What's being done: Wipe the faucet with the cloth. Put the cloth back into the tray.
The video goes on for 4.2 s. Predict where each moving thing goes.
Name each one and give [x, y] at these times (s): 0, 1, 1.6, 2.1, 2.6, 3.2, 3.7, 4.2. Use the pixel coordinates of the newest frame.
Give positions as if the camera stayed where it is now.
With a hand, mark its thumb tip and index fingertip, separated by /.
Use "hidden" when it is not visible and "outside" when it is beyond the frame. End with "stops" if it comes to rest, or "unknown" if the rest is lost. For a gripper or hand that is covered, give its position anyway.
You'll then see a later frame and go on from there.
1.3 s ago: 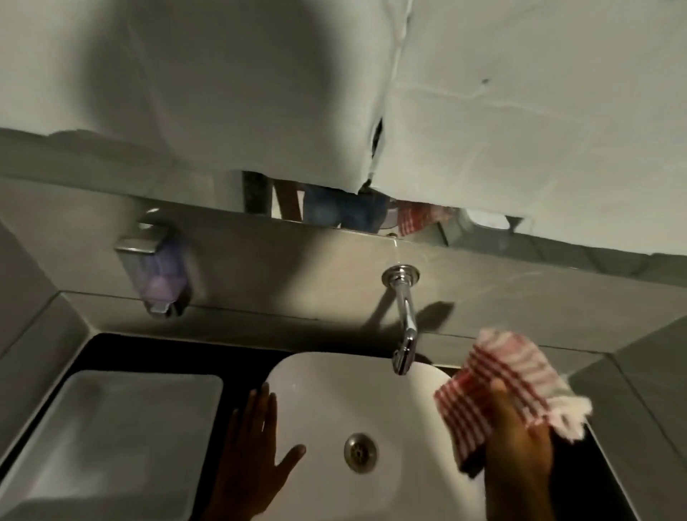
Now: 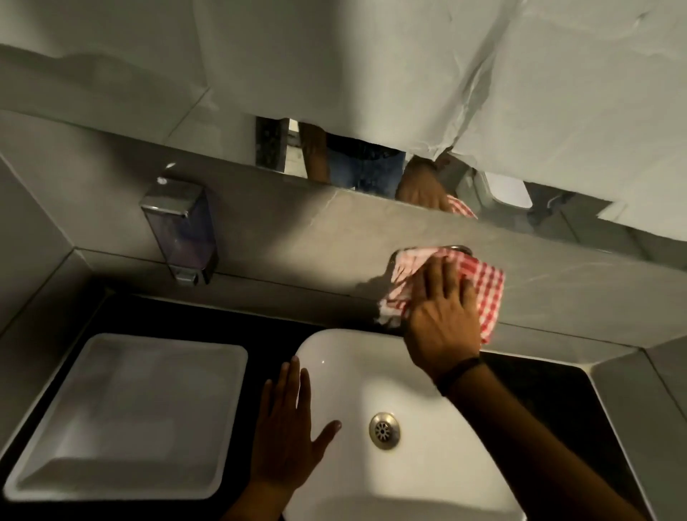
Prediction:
red and white checkered cloth: [451, 285] [437, 291] [438, 273] [438, 286] [438, 283] [408, 420] [210, 462] [156, 423]
left hand: [340, 421]/[305, 370] [340, 416]/[305, 373] [343, 414]/[306, 376] [342, 409]/[307, 377] [339, 408]/[307, 374] [327, 392]/[321, 377] [178, 469]/[184, 420] [136, 400]/[134, 389]
right hand: [404, 312]/[422, 267] [461, 271]/[425, 271] [441, 269]/[443, 275] [456, 278]/[451, 289] [452, 273]/[451, 279] [459, 391]/[388, 380] [268, 393]/[226, 410] [180, 390]/[215, 356]

